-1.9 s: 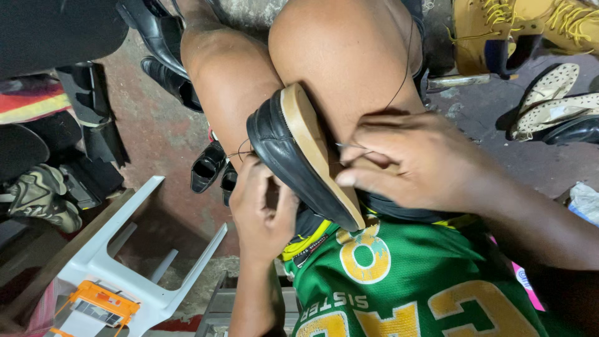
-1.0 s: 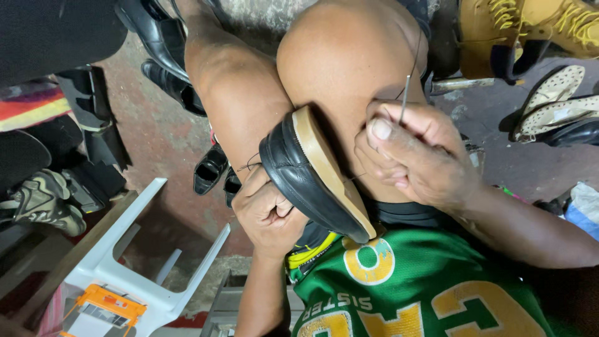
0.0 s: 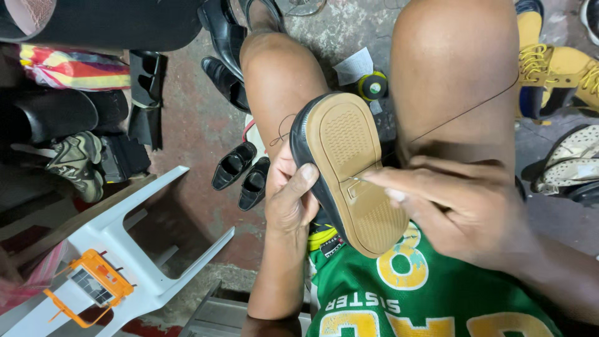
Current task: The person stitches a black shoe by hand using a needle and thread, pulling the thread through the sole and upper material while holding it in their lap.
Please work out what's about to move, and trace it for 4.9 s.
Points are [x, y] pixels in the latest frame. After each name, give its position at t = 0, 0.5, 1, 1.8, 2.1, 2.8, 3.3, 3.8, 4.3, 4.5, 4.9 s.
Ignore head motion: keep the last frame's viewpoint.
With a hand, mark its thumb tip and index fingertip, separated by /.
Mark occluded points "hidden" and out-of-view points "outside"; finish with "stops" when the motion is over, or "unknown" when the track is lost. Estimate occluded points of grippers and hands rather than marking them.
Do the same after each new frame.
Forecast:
black leather shoe with tan sole: [346, 170] [342, 165] [349, 152] [356, 138] [358, 136] [354, 140] [381, 138] [384, 132] [366, 136] [362, 138] [358, 136]
stitching awl needle with brass-colored handle: [384, 185] [378, 182] [430, 153] [416, 146] [418, 144] [424, 139] [442, 125] [443, 117] [432, 119] [434, 129] [401, 136]
black thread: [449, 120] [439, 111] [428, 97] [423, 92] [423, 87] [430, 91] [305, 154] [308, 145] [319, 130] [429, 85] [426, 85]
left hand: [309, 170]/[317, 127] [319, 172]/[317, 131] [344, 177]/[347, 141] [353, 166]/[367, 142] [353, 166]/[364, 143] [302, 156]/[310, 158] [264, 164]/[256, 147] [297, 165]/[300, 168] [309, 135]/[329, 129] [338, 136]/[351, 126] [347, 145]/[354, 133]
right hand: [398, 195]/[380, 173] [385, 193]/[362, 169] [422, 157]/[390, 142] [419, 151]/[394, 144] [419, 159]/[388, 150] [404, 151]/[390, 140] [429, 135]/[416, 130] [435, 125]/[427, 121] [426, 132]/[402, 124] [406, 137]/[394, 129] [402, 139]/[389, 130]

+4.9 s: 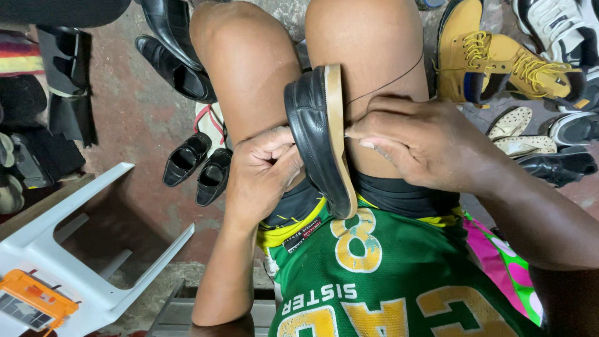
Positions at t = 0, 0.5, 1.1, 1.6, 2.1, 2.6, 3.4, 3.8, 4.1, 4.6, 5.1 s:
black leather shoe with tan sole: [321, 139] [319, 131] [319, 135] [327, 135] [308, 137] [307, 115] [313, 136] [314, 111] [312, 108] [307, 109] [304, 138]
stitching awl needle with brass-colored handle: [365, 139] [362, 132] [378, 125] [391, 119] [423, 106] [413, 138] [384, 156] [405, 157] [405, 153] [403, 145] [402, 138]
black thread: [388, 84] [389, 75] [383, 84] [377, 123] [373, 129] [380, 144] [337, 148] [368, 159] [364, 126] [366, 117] [354, 133]
left hand: [309, 149]/[316, 135] [303, 143]/[307, 144] [305, 150]/[315, 136] [310, 155]/[313, 134] [309, 146]/[288, 146] [368, 153]/[365, 139] [264, 147]/[258, 113] [358, 174]/[352, 116] [361, 176]/[330, 112] [361, 168]/[316, 95] [272, 166]/[259, 137]
right hand: [366, 143]/[353, 133] [374, 139]/[370, 127] [351, 155]/[360, 129] [352, 152]/[409, 122] [412, 127]/[457, 120] [388, 151]/[424, 136] [356, 163]/[362, 154] [363, 174]/[365, 156] [353, 148]/[354, 133] [403, 141]/[397, 114] [389, 150]/[377, 105]

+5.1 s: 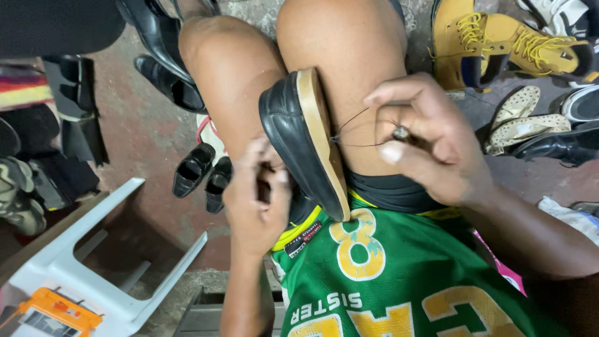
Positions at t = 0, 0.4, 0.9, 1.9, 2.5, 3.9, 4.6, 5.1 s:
black leather shoe with tan sole: [305, 139] [316, 135] [316, 140] [322, 130] [311, 131] [317, 143] [322, 144] [312, 149]
stitching awl needle with brass-colored handle: [402, 134] [377, 137] [373, 141] [384, 135] [344, 124] [426, 106] [398, 80] [446, 96]
black thread: [354, 131] [274, 158] [274, 156] [362, 124] [411, 90] [400, 123] [409, 66] [388, 108]
left hand: [275, 168]/[261, 140] [210, 174]/[232, 179] [270, 167]/[243, 182] [285, 155]/[268, 129] [307, 155]/[288, 170] [308, 151]/[270, 162] [298, 157]/[277, 165] [289, 158]/[284, 129]
right hand: [390, 147]/[375, 102] [330, 165]/[343, 93] [322, 162]/[338, 92] [341, 156]/[354, 74] [321, 181]/[334, 87] [434, 103]/[415, 123] [382, 87]/[387, 114] [447, 104]/[431, 89]

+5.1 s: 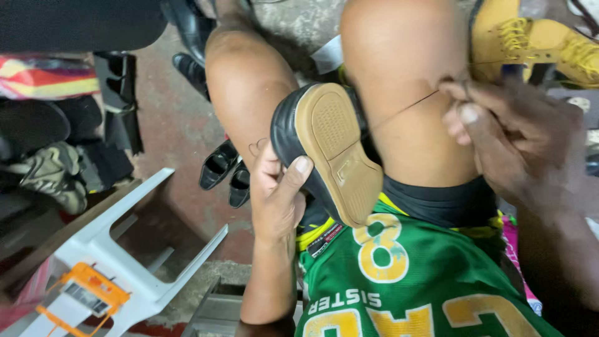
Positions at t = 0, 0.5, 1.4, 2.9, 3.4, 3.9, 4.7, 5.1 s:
black leather shoe with tan sole: [328, 150] [327, 163] [341, 153] [346, 149] [357, 140] [346, 136] [344, 143] [346, 138]
stitching awl needle with brass-colored handle: [461, 98] [359, 175] [406, 140] [421, 141] [426, 115] [425, 113] [387, 135] [383, 126]
black thread: [402, 110] [433, 110] [428, 85] [293, 152] [286, 156] [294, 146] [440, 78] [441, 76]
left hand: [305, 158]/[301, 131] [304, 171]/[306, 131] [345, 166]/[345, 131] [292, 172]/[293, 182] [229, 166]/[211, 155] [236, 161]/[253, 171] [329, 146]/[334, 138] [326, 144]/[326, 141]
right hand: [462, 106]/[446, 92] [364, 176]/[342, 158] [403, 141]/[380, 134] [397, 144]/[390, 138] [400, 133]/[395, 126] [394, 122]/[385, 118] [396, 140]/[377, 126] [403, 134]/[393, 119]

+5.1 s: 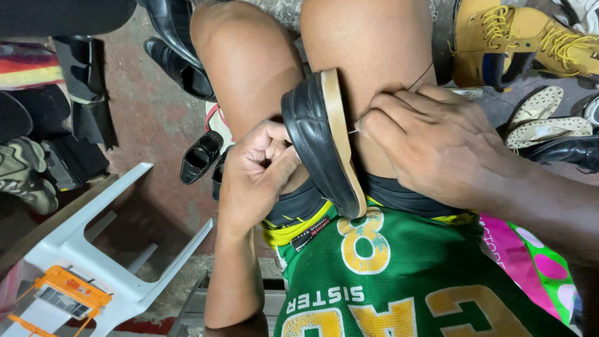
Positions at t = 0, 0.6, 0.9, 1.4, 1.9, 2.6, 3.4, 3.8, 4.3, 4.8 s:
black leather shoe with tan sole: [323, 142] [318, 145] [320, 141] [324, 142] [322, 150] [335, 155] [298, 135] [303, 131] [304, 139] [317, 150]
stitching awl needle with brass-colored handle: [360, 131] [373, 121] [379, 117] [388, 110] [425, 100] [429, 123] [434, 153] [414, 75] [430, 113] [411, 140]
black thread: [421, 75] [396, 95] [385, 104] [369, 118] [364, 120] [377, 115] [366, 167] [380, 119] [373, 112] [367, 131]
left hand: [302, 149]/[301, 146] [309, 153]/[312, 146] [305, 151]/[307, 151] [333, 157]/[275, 119] [339, 152]/[329, 97] [359, 133]/[354, 123] [345, 163]/[350, 122] [366, 173]/[336, 103] [365, 168]/[320, 92] [269, 166]/[248, 137]
right hand: [382, 139]/[371, 124] [348, 156]/[363, 131] [347, 156]/[375, 125] [361, 145]/[421, 117] [400, 111]/[444, 100] [381, 140]/[399, 125] [387, 177]/[389, 168] [400, 104]/[402, 87] [415, 119]/[411, 87] [408, 146]/[385, 92]

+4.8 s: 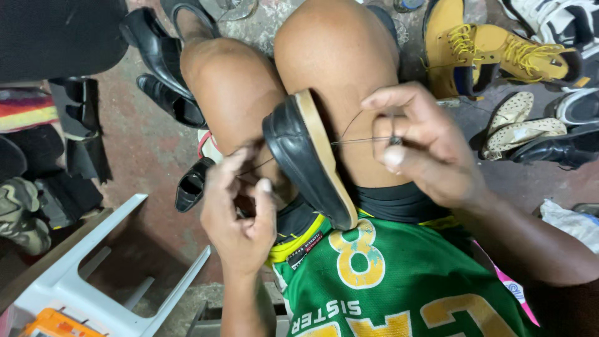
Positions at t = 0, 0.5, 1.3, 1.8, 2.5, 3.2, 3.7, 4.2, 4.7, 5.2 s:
black leather shoe with tan sole: [309, 157] [315, 150] [312, 152] [312, 147] [298, 154] [307, 151] [309, 156] [316, 162] [318, 159] [315, 178]
stitching awl needle with brass-colored handle: [395, 141] [373, 145] [361, 153] [362, 142] [326, 135] [336, 132] [420, 98] [370, 119] [378, 138] [449, 139]
black thread: [354, 136] [272, 167] [264, 172] [256, 163] [389, 95] [390, 94] [367, 127] [385, 80] [398, 77] [415, 127]
left hand: [263, 175]/[242, 148] [229, 183]/[246, 176] [231, 183]/[207, 209] [206, 163]/[187, 157] [301, 167]/[289, 174] [256, 176]/[248, 189] [298, 159]/[290, 147] [308, 166]/[269, 185] [318, 182]/[308, 160] [276, 183]/[280, 146]
right hand: [393, 147]/[368, 99] [328, 173]/[338, 100] [323, 174]/[331, 98] [326, 175]/[336, 93] [311, 199]/[317, 110] [316, 188]/[344, 137] [411, 92]/[401, 106] [356, 132]/[362, 147] [360, 109]/[360, 131] [460, 150]/[444, 125]

